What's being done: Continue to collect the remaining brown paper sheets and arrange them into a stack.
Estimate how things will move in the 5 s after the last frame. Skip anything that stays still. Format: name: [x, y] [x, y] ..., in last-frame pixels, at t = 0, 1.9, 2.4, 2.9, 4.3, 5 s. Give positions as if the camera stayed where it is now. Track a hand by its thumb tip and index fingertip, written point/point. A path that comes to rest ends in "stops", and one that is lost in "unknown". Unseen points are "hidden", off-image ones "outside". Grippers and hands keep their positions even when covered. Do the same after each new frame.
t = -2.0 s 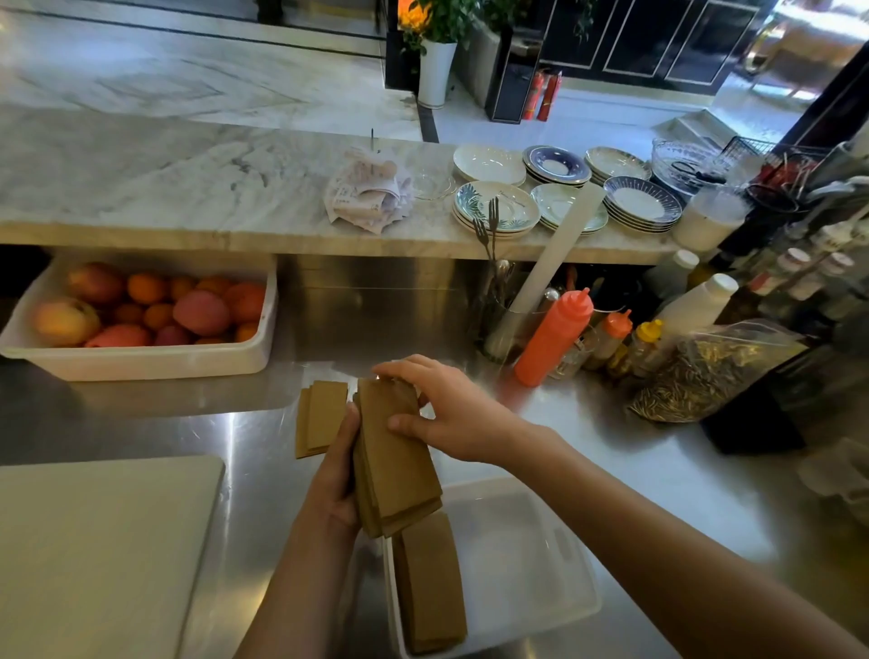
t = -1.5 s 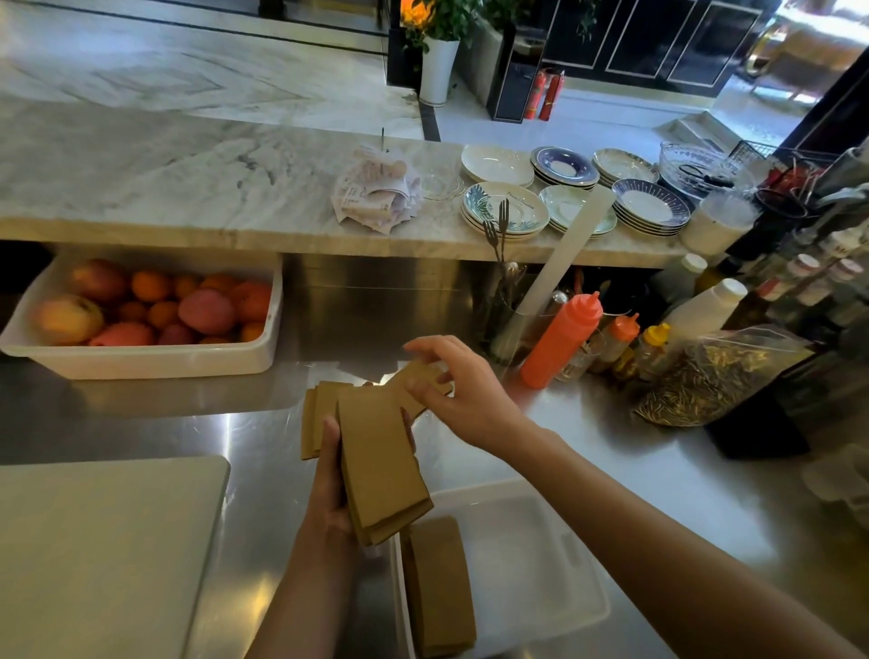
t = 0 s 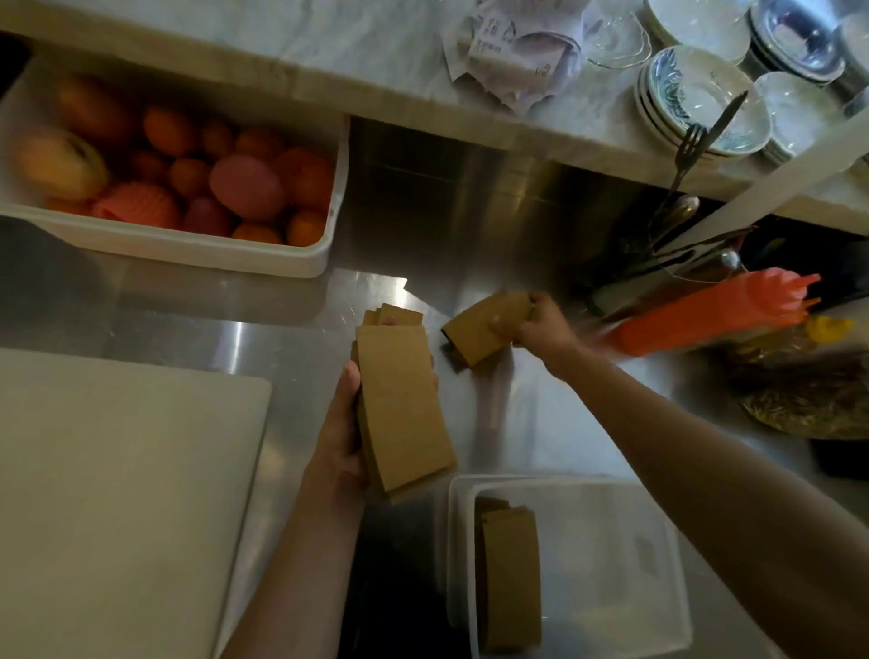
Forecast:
large stack of brown paper sheets: [403, 410] [370, 523] [402, 511] [465, 570] [542, 463] [418, 339]
small bunch of brown paper sheets: [486, 327] [480, 359] [560, 445] [519, 521] hidden hidden
left hand: [363, 364]/[422, 352] [275, 538]/[365, 439] [363, 470]/[418, 425] [492, 559]/[490, 455] [603, 467]/[519, 408] [431, 317]/[391, 316]
right hand: [492, 321]/[521, 297] [495, 362]/[514, 332] [587, 444]/[572, 384] [517, 506]/[515, 410] [579, 432]/[561, 398] [435, 322]/[425, 330]

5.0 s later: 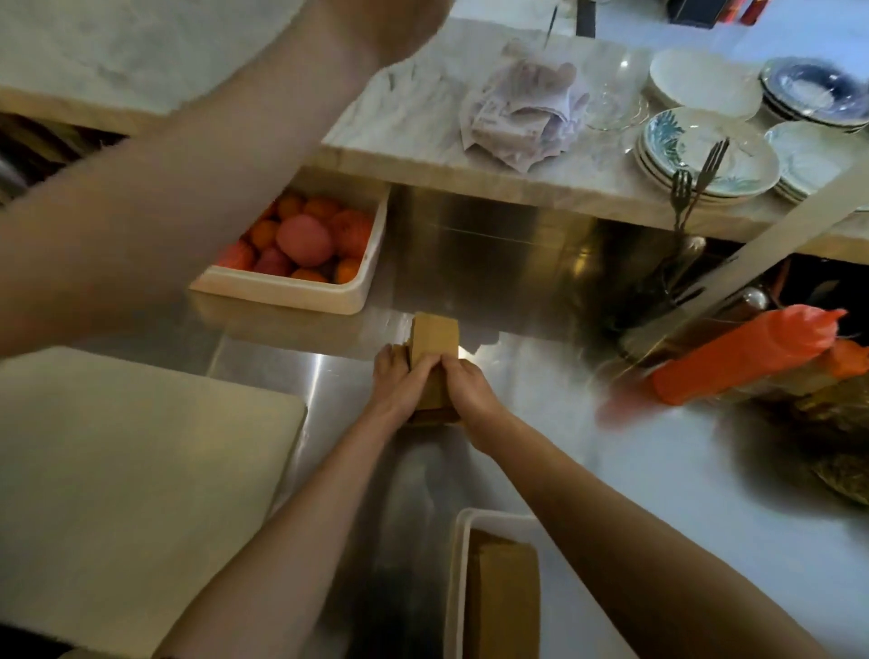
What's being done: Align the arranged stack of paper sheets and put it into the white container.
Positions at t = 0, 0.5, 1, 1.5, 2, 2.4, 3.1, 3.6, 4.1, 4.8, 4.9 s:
large stack of brown paper sheets: [432, 367] [425, 353] [454, 364] [620, 416] outside outside [835, 629] [834, 632] [850, 632] [822, 619] [814, 617]
left hand: [441, 345]/[412, 347] [435, 342]/[423, 350] [472, 356]/[444, 355] [650, 434]/[619, 386] outside/[843, 506] outside/[833, 559] outside/[789, 565] outside/[795, 572] outside/[808, 571] [810, 658]/[776, 560] [804, 651]/[770, 557]
right hand: [446, 351]/[441, 360] [437, 341]/[427, 350] [469, 354]/[459, 358] [645, 440]/[636, 402] outside outside/[863, 581] outside/[825, 584] outside/[823, 577] outside/[824, 580] outside/[822, 583] outside/[817, 583]

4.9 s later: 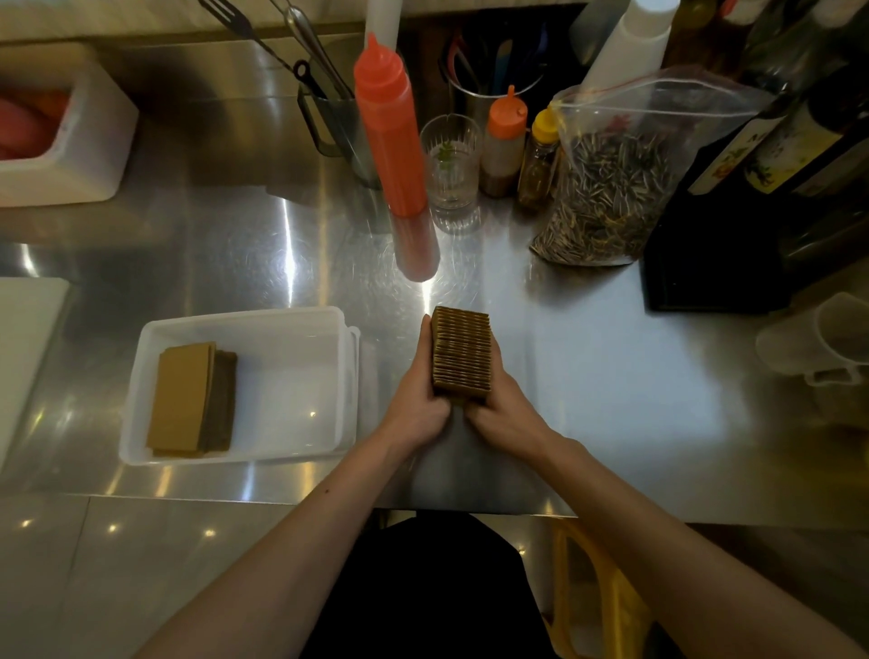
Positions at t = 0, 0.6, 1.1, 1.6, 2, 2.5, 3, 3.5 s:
large stack of brown paper sheets: [460, 353] [458, 347] [459, 349] [449, 332] [392, 329] [283, 345] [301, 374] [316, 378]
left hand: [455, 384]/[429, 314] [454, 376]/[425, 313] [459, 387]/[435, 310] [457, 380]/[438, 308] [381, 347]/[377, 294] [272, 347]/[284, 326] [293, 374]/[298, 365] [311, 378]/[320, 375]
right hand: [454, 392]/[467, 326] [450, 379]/[461, 324] [450, 379]/[461, 321] [451, 377]/[448, 306] [408, 348]/[403, 296] [287, 352]/[292, 335] [291, 370]/[327, 341] [315, 382]/[341, 336]

